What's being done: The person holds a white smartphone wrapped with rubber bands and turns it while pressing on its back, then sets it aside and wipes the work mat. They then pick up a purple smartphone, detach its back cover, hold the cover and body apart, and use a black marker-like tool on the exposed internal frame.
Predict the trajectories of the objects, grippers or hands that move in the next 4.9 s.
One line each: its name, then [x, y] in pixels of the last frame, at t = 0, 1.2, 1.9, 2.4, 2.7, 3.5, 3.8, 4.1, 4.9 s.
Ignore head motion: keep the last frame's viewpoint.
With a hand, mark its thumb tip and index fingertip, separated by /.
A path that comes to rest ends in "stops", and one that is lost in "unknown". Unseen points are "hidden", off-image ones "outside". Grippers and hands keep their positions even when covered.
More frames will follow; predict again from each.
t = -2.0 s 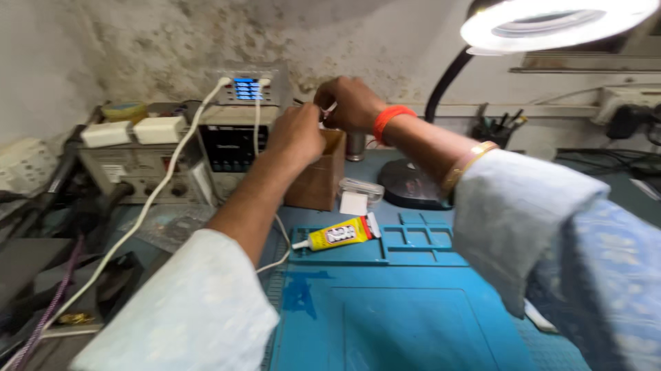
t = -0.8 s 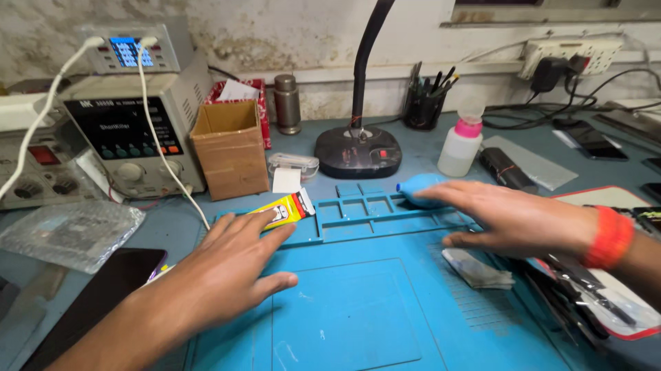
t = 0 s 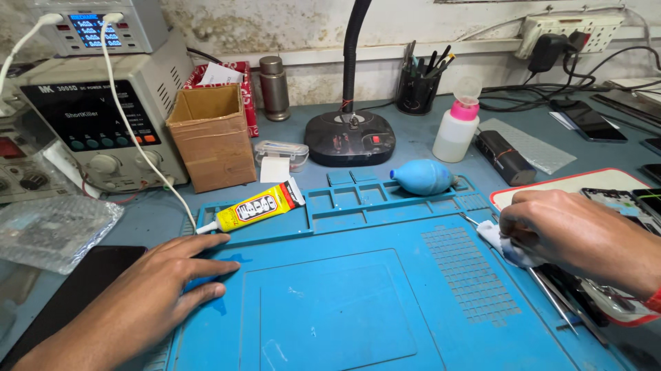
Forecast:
white wiping cloth: [506, 244] [356, 289] [316, 320] [305, 335] [305, 330] [328, 323] [336, 320] [360, 323] [426, 330]
left hand: [219, 294]/[230, 271] [293, 337]/[300, 321] [291, 339]/[283, 307] [294, 340]/[284, 306] [295, 341]/[287, 305] stops
right hand: [517, 248]/[509, 233] [375, 303]/[363, 290] [313, 300]/[309, 274] [322, 321]/[310, 292] [316, 315]/[303, 286] [334, 305]/[326, 295] [328, 330]/[324, 320] [321, 312]/[317, 307] [419, 324]/[408, 318]

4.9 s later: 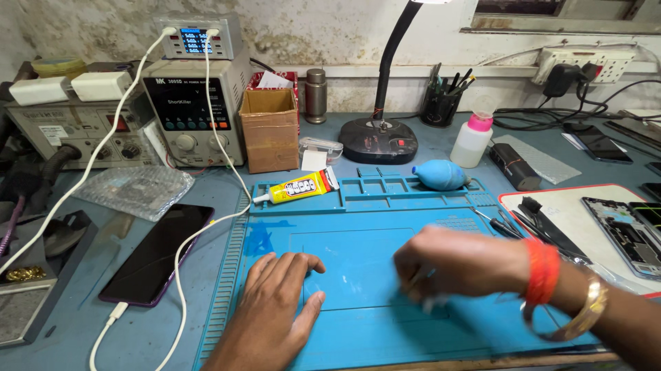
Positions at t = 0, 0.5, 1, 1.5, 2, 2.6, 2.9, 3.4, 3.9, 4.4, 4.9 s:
white wiping cloth: [434, 294] [448, 239] [454, 295] [460, 367] [479, 231] [490, 191] [499, 188] stops
purple smartphone body: [159, 254] [159, 254] [159, 254] [159, 254] [159, 254] [159, 254] [159, 254] [159, 254] [159, 254] [169, 242] [114, 237]
left hand: [319, 299]/[317, 268] [318, 299]/[322, 270] [317, 300]/[323, 268] [320, 297]/[327, 270] [148, 289]/[133, 267] [141, 301]/[132, 302] [150, 298]/[138, 304] [155, 292]/[139, 292] [145, 294]/[117, 288] [192, 264]/[163, 223] [124, 232]/[134, 218]
right hand: [428, 296]/[418, 291] [439, 236]/[433, 225] [438, 366]/[436, 358] [456, 360]/[443, 345] [482, 268]/[488, 225] [498, 197]/[498, 184] [488, 214]/[492, 175] [451, 277]/[451, 244] [448, 277]/[448, 247] [452, 282]/[451, 251] [449, 285]/[446, 253]

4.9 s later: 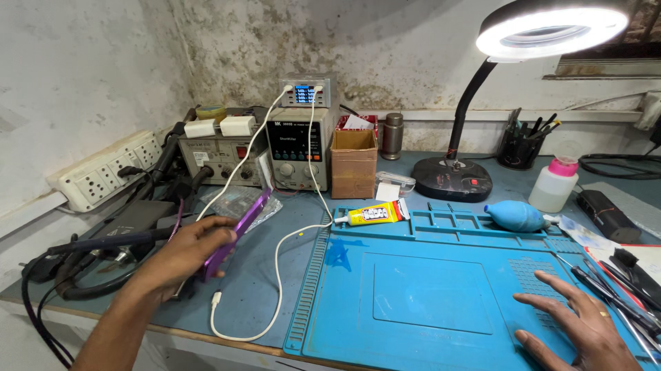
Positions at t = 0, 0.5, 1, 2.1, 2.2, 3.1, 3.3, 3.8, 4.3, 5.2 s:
purple smartphone body: [236, 233] [422, 229] [474, 264] [475, 268] [475, 269] [460, 263] [442, 257] stops
purple phone back cover: [239, 234] [421, 230] [471, 264] [478, 268] [478, 269] [480, 257] [483, 255] [499, 257] [514, 252] [513, 252]
left hand: [234, 234]/[239, 225] [419, 252]/[407, 206] [475, 298]/[453, 230] [487, 312]/[459, 231] [488, 313]/[458, 230] [461, 294]/[444, 232] [446, 285]/[453, 247] [444, 281]/[450, 253] [440, 282]/[451, 249] [437, 282]/[448, 249]
right hand: [524, 338]/[522, 301] [514, 320]/[508, 278] [473, 325]/[468, 257] [485, 335]/[478, 262] [486, 334]/[477, 262] [507, 316]/[490, 266] [509, 303]/[498, 259] [523, 285]/[510, 258] [548, 278]/[526, 258] [552, 275]/[526, 263]

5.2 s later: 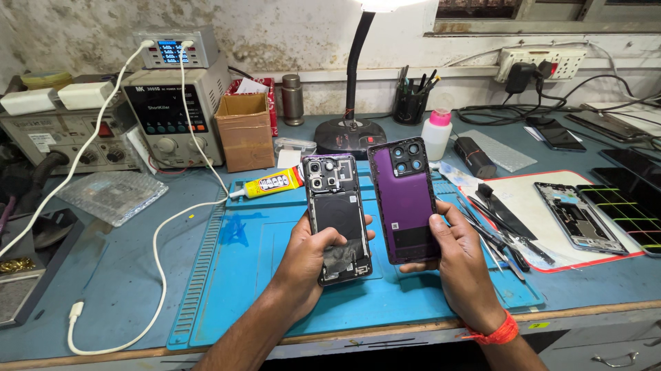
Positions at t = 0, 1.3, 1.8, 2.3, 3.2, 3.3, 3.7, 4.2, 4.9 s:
left hand: [341, 241]/[350, 207] [339, 242]/[348, 209] [340, 242]/[348, 207] [340, 232]/[349, 208] [348, 215]/[357, 208] [349, 216]/[360, 208] stops
right hand: [435, 215]/[416, 209] [434, 231]/[413, 204] stops

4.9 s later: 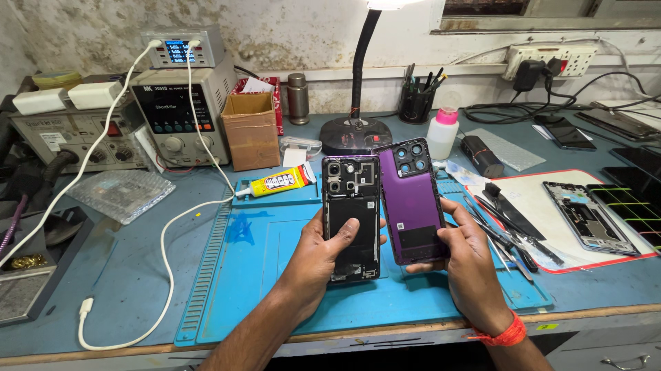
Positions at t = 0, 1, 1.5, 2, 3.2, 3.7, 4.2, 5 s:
purple smartphone body: [351, 218] [350, 220] [346, 220] [343, 235] [363, 266] stops
purple phone back cover: [412, 202] [412, 202] [410, 201] [409, 202] [435, 184] [436, 183] [458, 176] [457, 175]
left hand: [358, 217]/[369, 209] [354, 215]/[367, 209] [349, 212]/[361, 206] [334, 223]/[352, 216] [371, 317]/[352, 298] [389, 293]/[379, 222] [374, 302]/[377, 224] [375, 299]/[383, 231]
right hand: [443, 229]/[424, 201] [443, 228]/[424, 200] [441, 229]/[423, 201] [442, 229]/[424, 202] [459, 216]/[455, 189] [460, 217]/[454, 192] [478, 215]/[479, 189] [478, 213]/[480, 189]

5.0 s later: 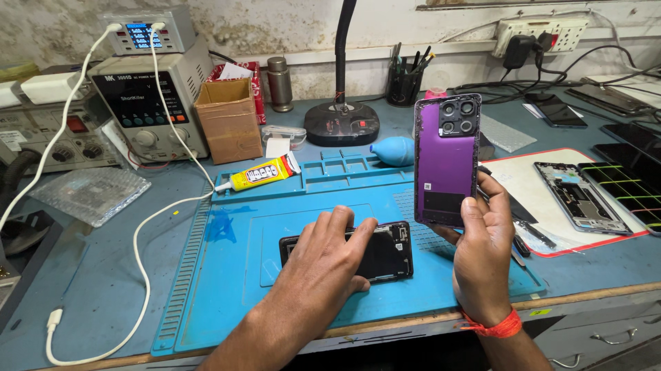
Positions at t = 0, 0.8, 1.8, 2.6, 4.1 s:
left hand: [367, 291]/[372, 221] [367, 290]/[370, 220] [367, 291]/[371, 222] [363, 293]/[392, 228] [388, 264]/[398, 256]

